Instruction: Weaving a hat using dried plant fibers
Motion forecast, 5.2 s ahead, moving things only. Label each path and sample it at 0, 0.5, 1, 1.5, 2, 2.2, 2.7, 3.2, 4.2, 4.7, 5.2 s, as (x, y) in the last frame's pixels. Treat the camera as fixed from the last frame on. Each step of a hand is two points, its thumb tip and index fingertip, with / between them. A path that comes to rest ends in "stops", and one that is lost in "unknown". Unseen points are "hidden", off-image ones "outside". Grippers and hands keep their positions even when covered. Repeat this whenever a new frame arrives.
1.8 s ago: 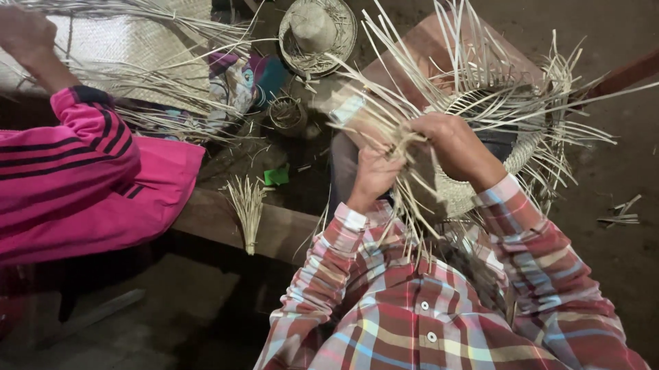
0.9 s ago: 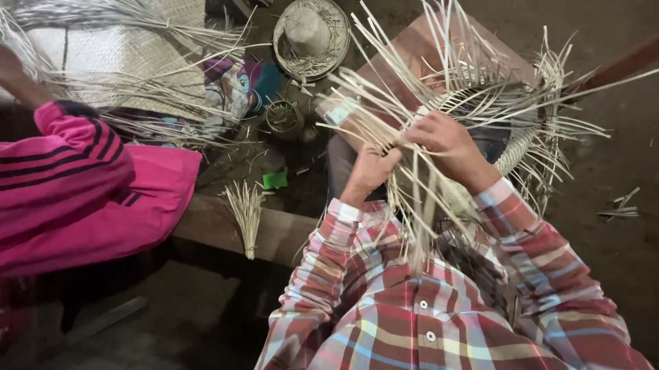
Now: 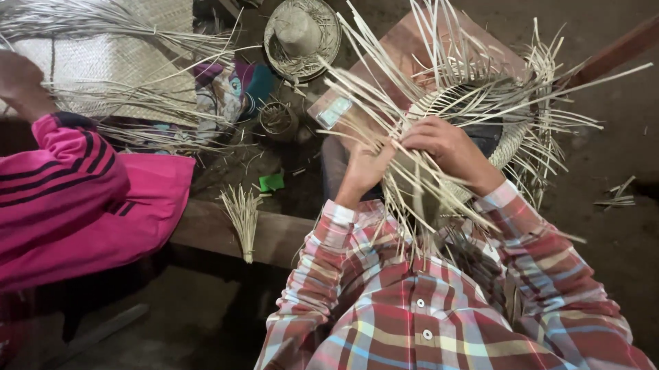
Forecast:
left hand: (395, 144)/(397, 153) (402, 147)/(398, 154) (408, 144)/(407, 140) (404, 137)/(402, 150) (408, 142)/(405, 151) (412, 143)/(408, 151) (418, 132)/(408, 149) (415, 137)/(404, 151) (418, 135)/(408, 140) (422, 132)/(407, 140) (413, 128)/(393, 127)
right hand: (408, 154)/(406, 149) (406, 134)/(403, 136) (409, 136)/(400, 137) (419, 141)/(410, 137) (410, 140)/(406, 132) (414, 125)/(416, 132) (422, 135)/(416, 128) (422, 125)/(410, 125) (423, 120)/(429, 122) (420, 123)/(431, 125) (420, 154)/(437, 155)

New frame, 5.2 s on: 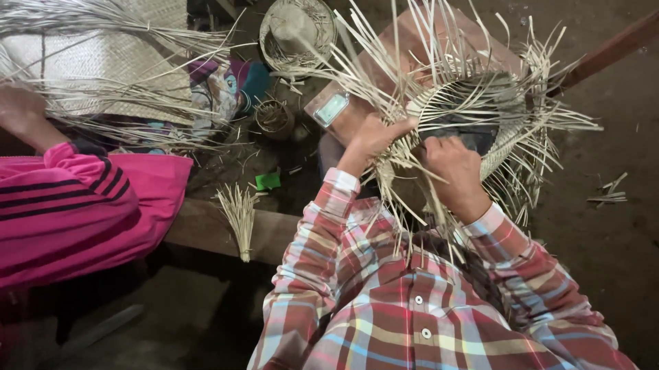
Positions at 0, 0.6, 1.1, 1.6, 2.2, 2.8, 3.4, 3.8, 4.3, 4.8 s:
left hand: (410, 126)/(389, 125) (418, 126)/(413, 119) (422, 125)/(416, 113) (411, 123)/(402, 126) (402, 146)/(391, 147) (362, 119)/(367, 140) (356, 170)/(355, 171) (311, 169)/(321, 173) (361, 156)/(364, 167) (368, 156)/(366, 160)
right hand: (416, 152)/(433, 153) (488, 212)/(487, 205) (547, 234)/(544, 234) (504, 224)/(505, 225) (497, 153)/(493, 143) (378, 182)/(371, 175) (391, 158)/(389, 140) (396, 144)/(394, 128) (382, 146)/(381, 136) (402, 128)/(404, 119)

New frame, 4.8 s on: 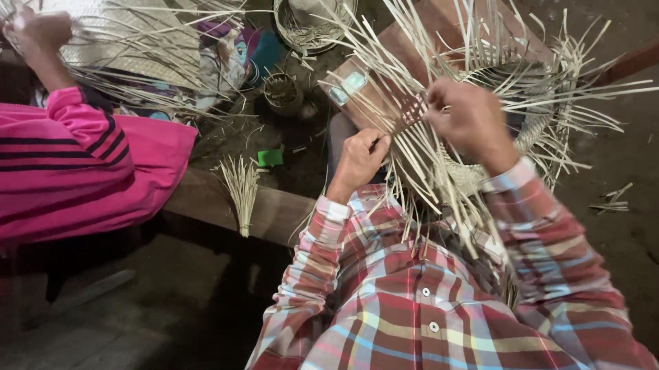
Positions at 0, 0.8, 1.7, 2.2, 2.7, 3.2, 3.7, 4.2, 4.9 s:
left hand: (387, 140)/(384, 144) (388, 140)/(389, 141) (388, 137)/(385, 146) (380, 146)/(387, 141) (390, 145)/(393, 139) (395, 139)/(398, 138) (390, 136)/(393, 142) (394, 136)/(391, 149) (397, 133)/(389, 147)
right hand: (428, 113)/(432, 103) (428, 131)/(433, 112) (402, 135)/(406, 131) (405, 132)/(408, 130) (406, 135)/(403, 129) (402, 131)/(393, 134) (408, 139)/(397, 139) (397, 129)/(396, 124) (413, 129)/(400, 122)

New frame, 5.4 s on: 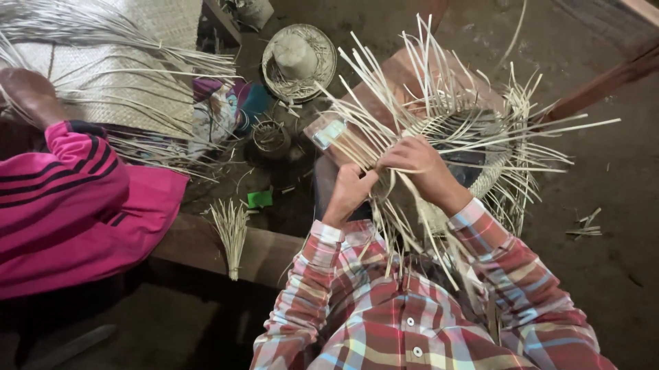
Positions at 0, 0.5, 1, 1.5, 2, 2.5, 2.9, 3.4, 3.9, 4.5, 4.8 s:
left hand: (377, 169)/(367, 182) (382, 163)/(368, 183) (384, 157)/(376, 177) (386, 164)/(384, 171) (392, 163)/(390, 163) (391, 152)/(384, 146) (401, 154)/(393, 151) (400, 146)/(390, 140) (402, 148)/(392, 144) (404, 152)/(387, 150) (405, 155)/(393, 148)
right hand: (388, 168)/(378, 165) (399, 173)/(384, 168) (390, 169)/(387, 161) (398, 160)/(384, 153) (401, 162)/(387, 157) (398, 174)/(405, 171) (403, 180)/(406, 171) (445, 218)/(443, 216) (489, 243)/(488, 238) (452, 240)/(456, 246) (528, 265)/(529, 266)

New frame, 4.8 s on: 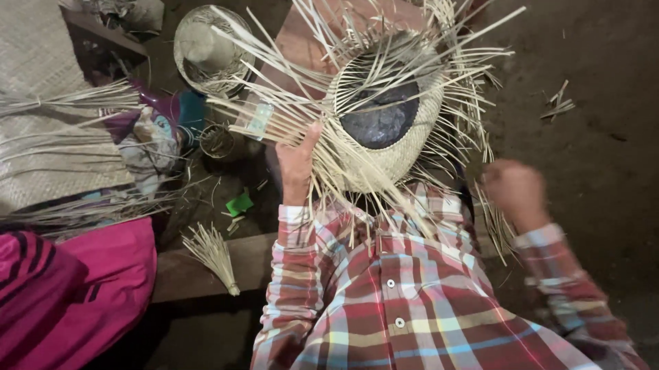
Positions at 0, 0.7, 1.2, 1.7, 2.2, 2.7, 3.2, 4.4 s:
left hand: (323, 120)/(310, 117) (325, 125)/(308, 111) (329, 124)/(312, 110) (332, 113)/(314, 110) (287, 120)/(292, 119) (242, 149)/(255, 146) (254, 156)/(266, 153) (222, 161)/(228, 152)
right hand: (493, 177)/(495, 178) (507, 186)/(506, 189) (508, 203)/(514, 201) (329, 182)/(367, 86) (407, 180)/(417, 151) (489, 231)/(519, 222) (497, 220)/(505, 225) (482, 154)/(489, 143)

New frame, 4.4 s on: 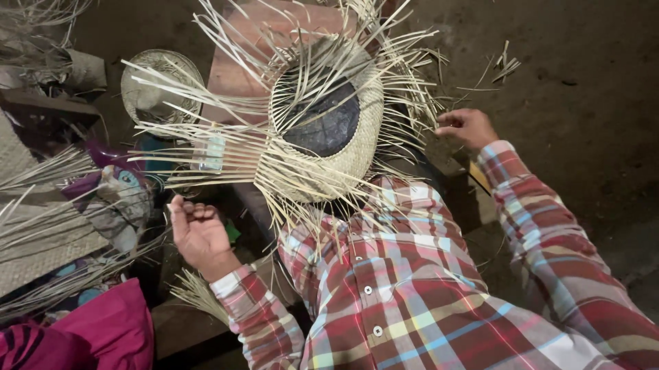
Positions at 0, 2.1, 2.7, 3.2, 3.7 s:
loose dried fiber strands: hidden (261, 261) (183, 310) (202, 264) (219, 225)
left hand: (174, 206)/(178, 196) (259, 276)/(261, 276) (188, 273)/(181, 264) (207, 259)/(219, 254) (211, 233)/(218, 234)

